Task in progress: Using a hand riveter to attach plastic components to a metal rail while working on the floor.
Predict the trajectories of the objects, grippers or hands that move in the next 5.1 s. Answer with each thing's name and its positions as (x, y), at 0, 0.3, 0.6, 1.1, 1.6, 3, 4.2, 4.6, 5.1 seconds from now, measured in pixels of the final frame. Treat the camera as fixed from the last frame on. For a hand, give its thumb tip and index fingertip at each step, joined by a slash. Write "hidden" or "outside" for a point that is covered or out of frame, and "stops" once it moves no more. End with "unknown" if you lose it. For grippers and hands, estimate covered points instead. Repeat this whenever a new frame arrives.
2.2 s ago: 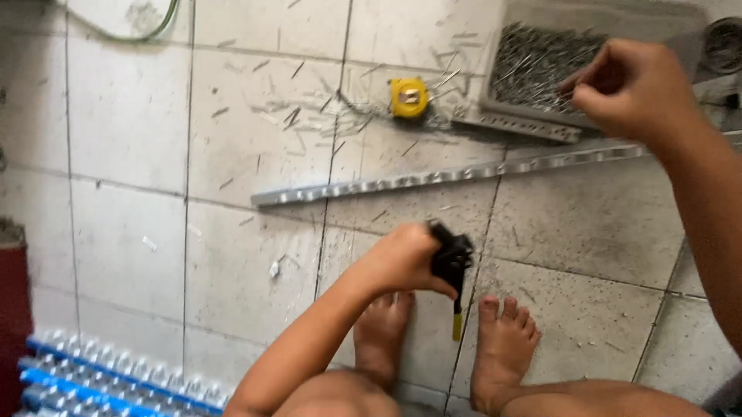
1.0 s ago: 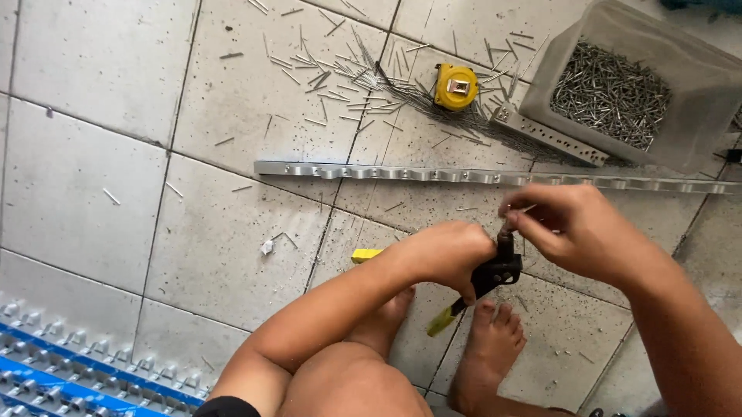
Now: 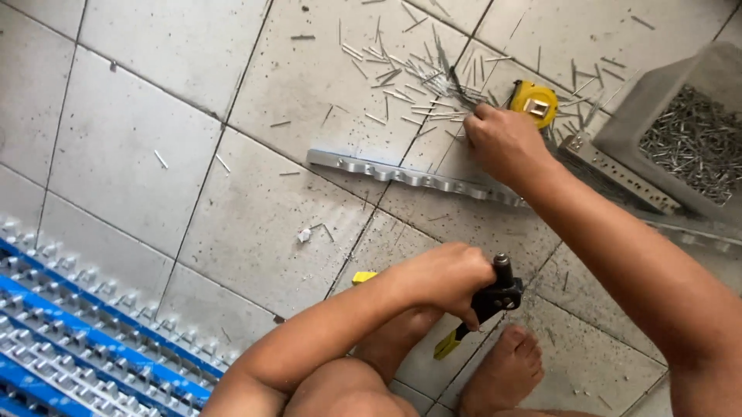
black hand riveter with yellow grips: (489, 303) (499, 308) (505, 321) (500, 274) (510, 263) (535, 257) (550, 272) (504, 276) (501, 292)
small silver rivet: (531, 223) (523, 210) (531, 279) hidden hidden hidden hidden hidden hidden
left hand: (472, 326)/(474, 288) (472, 328)/(481, 299) (473, 336)/(482, 311) (522, 257)/(509, 261) (523, 235)/(513, 251) (531, 203)/(545, 228) (568, 265)/(559, 253) (501, 309)/(504, 276) (501, 320)/(497, 278)
right hand: (475, 133)/(477, 133) (526, 226)/(522, 210) (541, 275)/(531, 271) (527, 349)/(506, 285) (502, 331)/(499, 311) (525, 324)/(540, 324) (538, 347)/(556, 355) (704, 185)/(692, 168) (696, 133)/(694, 111)

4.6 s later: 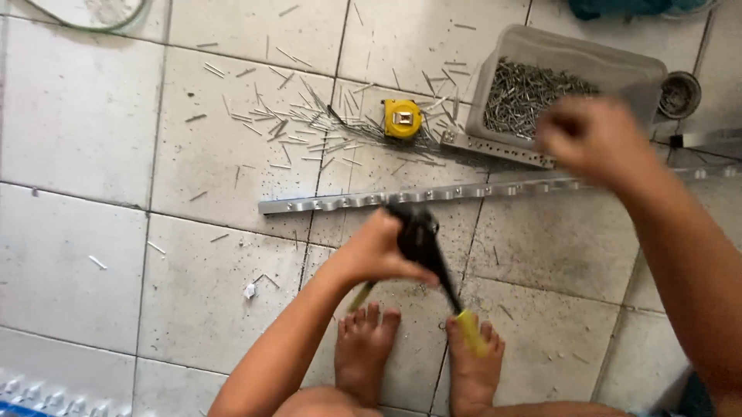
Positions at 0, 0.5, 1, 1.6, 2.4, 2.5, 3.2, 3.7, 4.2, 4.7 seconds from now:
black hand riveter with yellow grips: (427, 255) (435, 271) (460, 277) (453, 282) (460, 244) (464, 242) (459, 236) (460, 237) (459, 247) (460, 240)
left hand: (432, 284)/(427, 255) (440, 296)/(428, 261) (446, 300)/(435, 271) (451, 316)/(441, 273) (436, 204)/(456, 217) (440, 204)/(459, 215) (415, 190)/(447, 201) (418, 192)/(449, 204) (417, 200)/(446, 215) (431, 197)/(459, 215)
right hand: (552, 136)/(542, 126) (547, 102)/(539, 86) (469, 217)/(456, 216) (456, 249)/(433, 220) (479, 304)/(487, 281) (483, 294)/(494, 293) (485, 293)/(487, 276) (471, 291)/(474, 276) (483, 303)/(477, 295) (461, 288)/(476, 286)

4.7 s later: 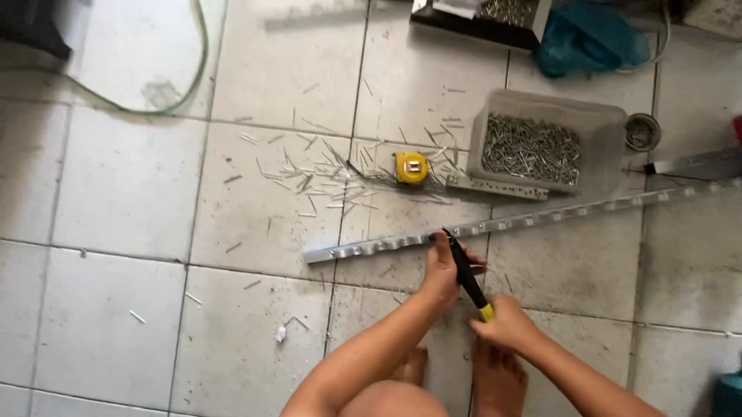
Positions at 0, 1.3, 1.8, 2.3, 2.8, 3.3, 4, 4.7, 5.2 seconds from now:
black hand riveter with yellow grips: (467, 276) (463, 308) (461, 313) (439, 267) (454, 284) (451, 275) (462, 268) (468, 280) (463, 280)
small silver rivet: hidden (459, 258) (453, 266) (402, 233) hidden hidden hidden hidden hidden
left hand: (436, 237)/(464, 252) (452, 344)/(440, 303) (443, 342)/(440, 312) (462, 270)/(449, 271) (447, 252)/(448, 261) (439, 243)/(445, 254) (430, 238)/(449, 245) (436, 246)/(460, 259) (425, 250)/(457, 261)
right hand: (475, 323)/(489, 320) (458, 247)/(454, 245) (453, 259)/(450, 256) (508, 329)/(485, 269) (469, 338)/(467, 323) (470, 323)/(468, 316) (489, 314)/(500, 291) (479, 336)/(493, 330) (486, 332)/(486, 319)

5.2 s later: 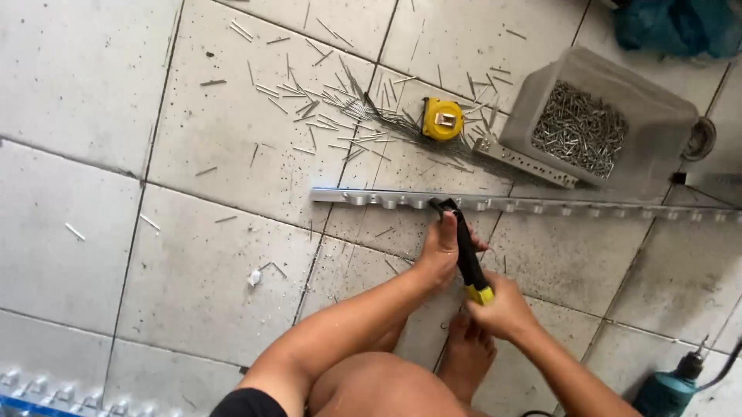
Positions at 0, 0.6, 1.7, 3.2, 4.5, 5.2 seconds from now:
black hand riveter with yellow grips: (467, 253) (466, 242) (440, 284) (458, 316) (452, 241) (456, 236)
left hand: (445, 218)/(468, 232) (447, 195)/(470, 223) (447, 316)/(426, 284) (442, 343)/(443, 306) (454, 200)/(456, 223) (442, 187)/(457, 207)
right hand: (474, 304)/(473, 290) (457, 285)/(465, 278) (557, 117)/(553, 104) (476, 282)/(467, 281) (451, 282)/(458, 276) (456, 290)/(473, 279)

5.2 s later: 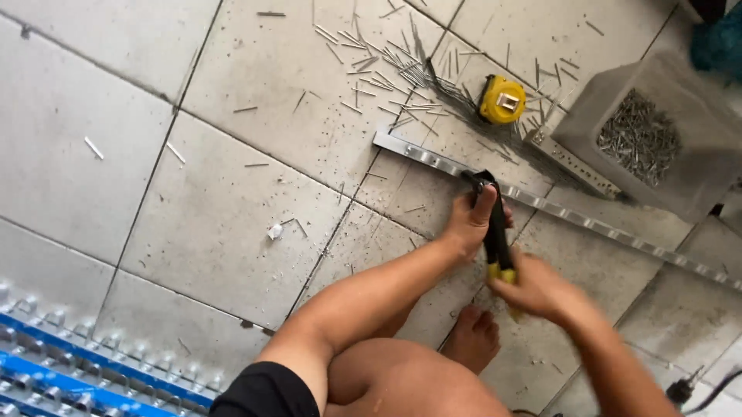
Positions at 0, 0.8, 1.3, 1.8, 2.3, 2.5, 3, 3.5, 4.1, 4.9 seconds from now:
black hand riveter with yellow grips: (496, 234) (484, 238) (490, 241) (492, 239) (492, 255) (491, 286) (508, 282) (523, 250) (473, 233) (473, 219)
small silver rivet: hidden hidden hidden hidden hidden hidden (574, 248) (506, 184) hidden hidden
left hand: (495, 182)/(501, 205) (467, 187)/(486, 213) (472, 186)/(492, 213) (495, 192)/(504, 216) (491, 284)/(499, 254) (495, 316)/(494, 276) (488, 308)/(483, 271) (574, 287)/(532, 259) (469, 189)/(479, 207) (449, 162)/(477, 191)
right hand: (487, 289)/(503, 280) (471, 289)/(484, 274) (493, 306)/(510, 267) (478, 285)/(488, 282) (647, 144)/(636, 130) (611, 122)/(615, 102) (579, 240)/(573, 241) (578, 303)/(519, 227) (473, 292)/(487, 272) (478, 289)/(496, 266)

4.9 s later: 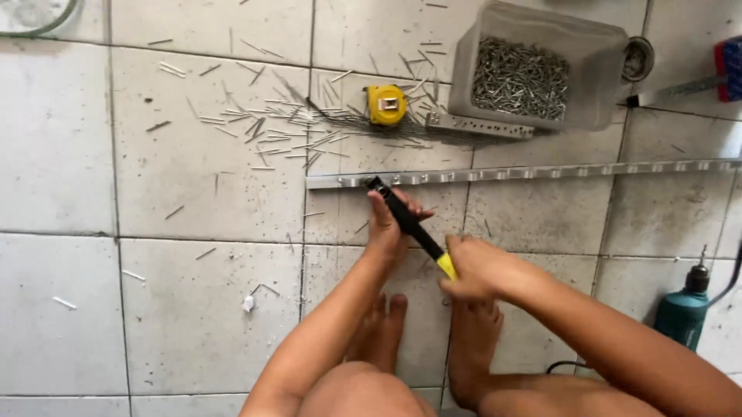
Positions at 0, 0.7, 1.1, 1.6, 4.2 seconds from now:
black hand riveter with yellow grips: (412, 228) (409, 223) (418, 233) (427, 231) hidden
left hand: (364, 193)/(404, 204) (347, 189)/(395, 204) (362, 189)/(403, 204) (367, 186)/(408, 200) (319, 380)/(305, 368)
right hand: (445, 287)/(457, 257) (439, 276)/(446, 243) (458, 287)/(454, 250) (451, 279)/(456, 250) unknown

